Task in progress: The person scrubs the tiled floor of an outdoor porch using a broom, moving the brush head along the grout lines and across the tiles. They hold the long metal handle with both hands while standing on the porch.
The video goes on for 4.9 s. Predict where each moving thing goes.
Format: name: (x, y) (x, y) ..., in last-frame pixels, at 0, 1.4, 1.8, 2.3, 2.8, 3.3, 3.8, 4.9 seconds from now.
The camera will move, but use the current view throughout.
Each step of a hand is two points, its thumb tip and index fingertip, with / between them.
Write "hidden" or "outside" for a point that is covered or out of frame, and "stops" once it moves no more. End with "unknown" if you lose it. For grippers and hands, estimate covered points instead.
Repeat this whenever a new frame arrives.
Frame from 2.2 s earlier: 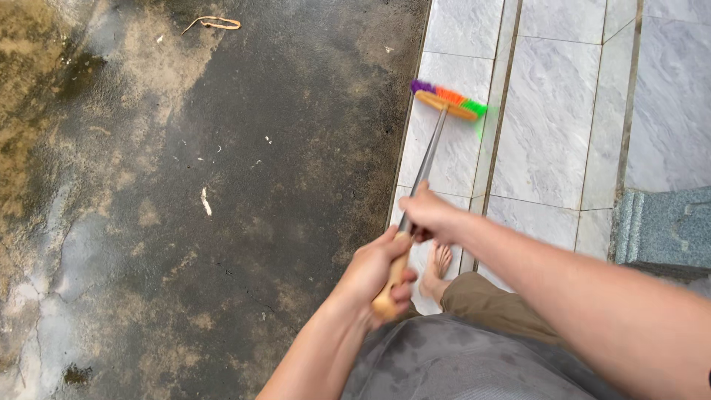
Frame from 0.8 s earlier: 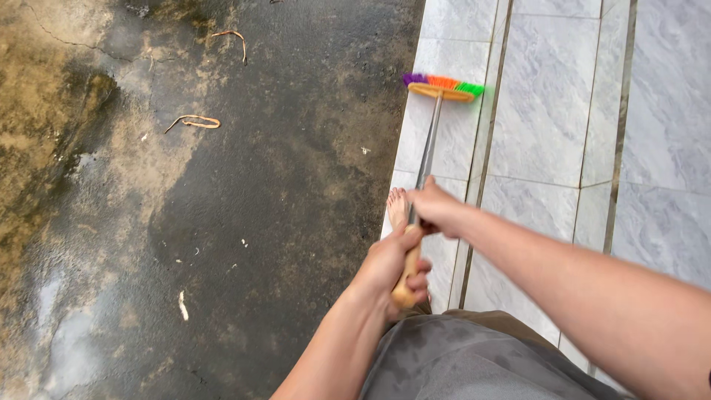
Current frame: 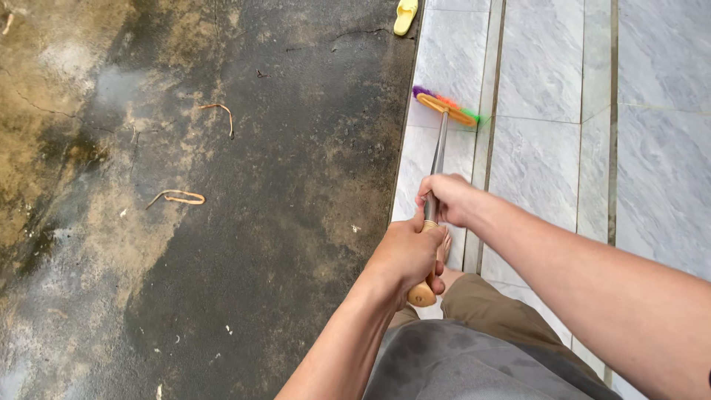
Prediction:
long-handled broom with multicolored bristles: (437, 167) outside (387, 23) (382, 58) (337, 21) (403, 32) (415, 39) outside
left hand: (437, 234)/(442, 234) outside outside outside outside outside outside outside
right hand: (423, 190)/(422, 195) (384, 11)/(383, 11) (379, 69)/(373, 72) (374, 94)/(371, 94) (335, 60)/(330, 62) (356, 83)/(351, 88) (405, 69)/(400, 69) (389, 32)/(396, 33)

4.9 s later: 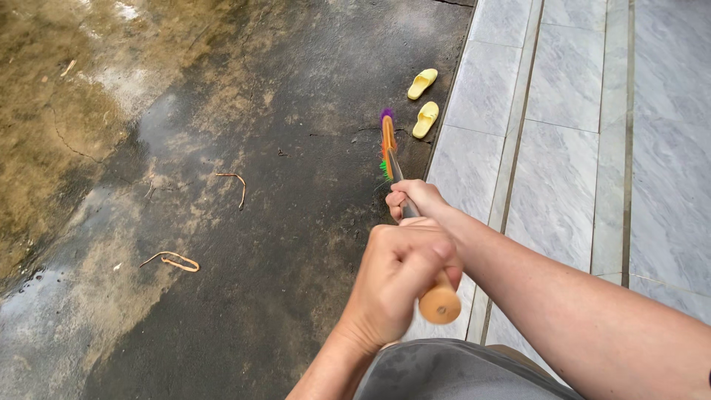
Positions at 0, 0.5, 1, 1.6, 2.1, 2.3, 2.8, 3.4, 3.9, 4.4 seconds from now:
long-handled broom with multicolored bristles: (398, 178) (428, 223) (483, 154) (498, 104) (492, 48) (476, 19) outside outside outside outside
left hand: (439, 244)/(444, 281) (388, 299)/(389, 312) (476, 178)/(479, 190) (502, 124)/(503, 131) (491, 50)/(491, 65) outside outside outside outside outside
right hand: (392, 189)/(398, 193) (398, 241)/(397, 249) (461, 168)/(466, 186) (464, 131)/(463, 147) (462, 79)/(464, 90) (462, 41)/(462, 46) outside outside outside outside

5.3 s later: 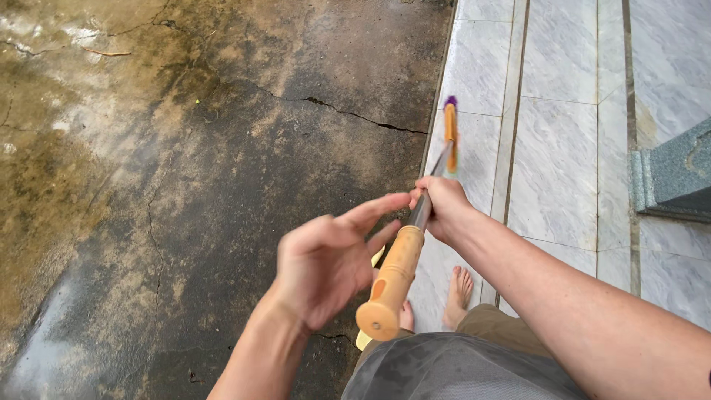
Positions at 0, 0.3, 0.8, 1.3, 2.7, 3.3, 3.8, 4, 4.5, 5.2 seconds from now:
long-handled broom with multicolored bristles: (431, 181) (430, 218) (472, 137) (489, 50) outside outside outside outside outside outside
left hand: (383, 235)/(411, 220) (436, 230)/(433, 235) (483, 167)/(482, 169) (526, 18)/(522, 8) outside outside outside outside outside outside
right hand: (418, 183)/(416, 187) (421, 207)/(421, 210) (448, 159)/(444, 160) (459, 65)/(457, 69) outside outside outside outside outside outside

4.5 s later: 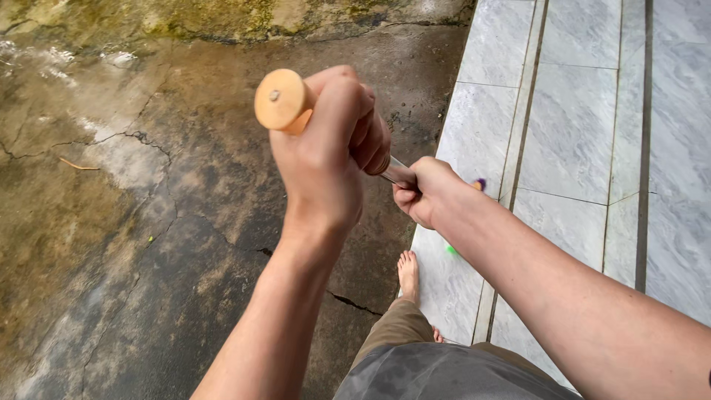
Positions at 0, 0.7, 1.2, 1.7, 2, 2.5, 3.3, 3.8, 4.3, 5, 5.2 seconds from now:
long-handled broom with multicolored bristles: (403, 176) (418, 76) (436, 32) (420, 14) outside (443, 3) outside outside outside outside outside
left hand: (365, 85)/(360, 132) outside outside outside outside outside outside outside outside outside outside
right hand: (405, 176)/(407, 171) (428, 111)/(426, 106) (396, 73)/(400, 67) (417, 39)/(419, 45) (429, 18)/(433, 18) (429, 49)/(434, 43) outside outside outside outside outside

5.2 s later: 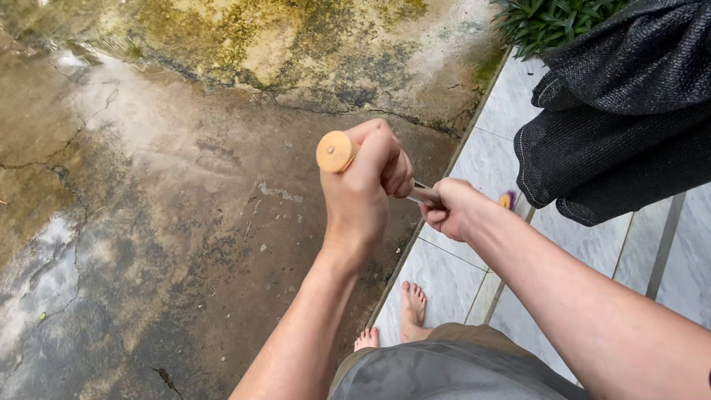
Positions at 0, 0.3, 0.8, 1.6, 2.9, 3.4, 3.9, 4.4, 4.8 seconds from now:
long-handled broom with multicolored bristles: (427, 196) (440, 185) (459, 158) (476, 79) outside (512, 14) (373, 101) outside outside
left hand: (397, 137)/(390, 174) (493, 167)/(462, 182) (456, 82)/(447, 115) outside/(474, 6) outside outside (456, 51)/(470, 74) outside outside
right hand: (428, 194)/(427, 194) (420, 160)/(429, 168) (445, 162)/(453, 160) (459, 101)/(464, 97) (495, 13)/(496, 19) (483, 48)/(487, 42) (320, 126)/(336, 125) outside outside

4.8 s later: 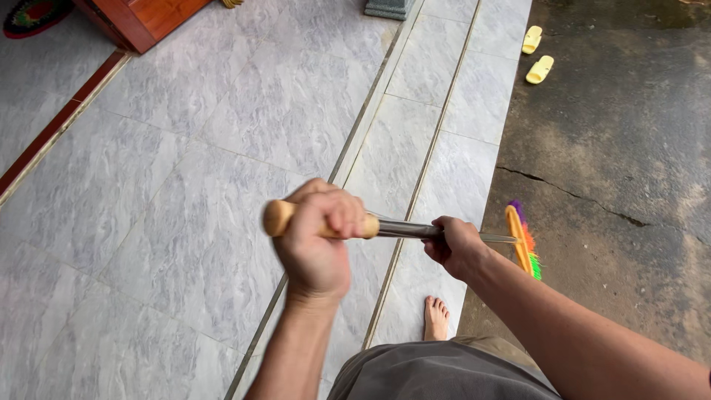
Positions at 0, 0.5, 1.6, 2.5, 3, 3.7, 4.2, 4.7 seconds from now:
long-handled broom with multicolored bristles: (427, 231) outside outside outside outside outside outside outside
left hand: (338, 195)/(333, 222) outside unknown
right hand: (441, 218)/(430, 227) outside outside outside outside outside outside outside

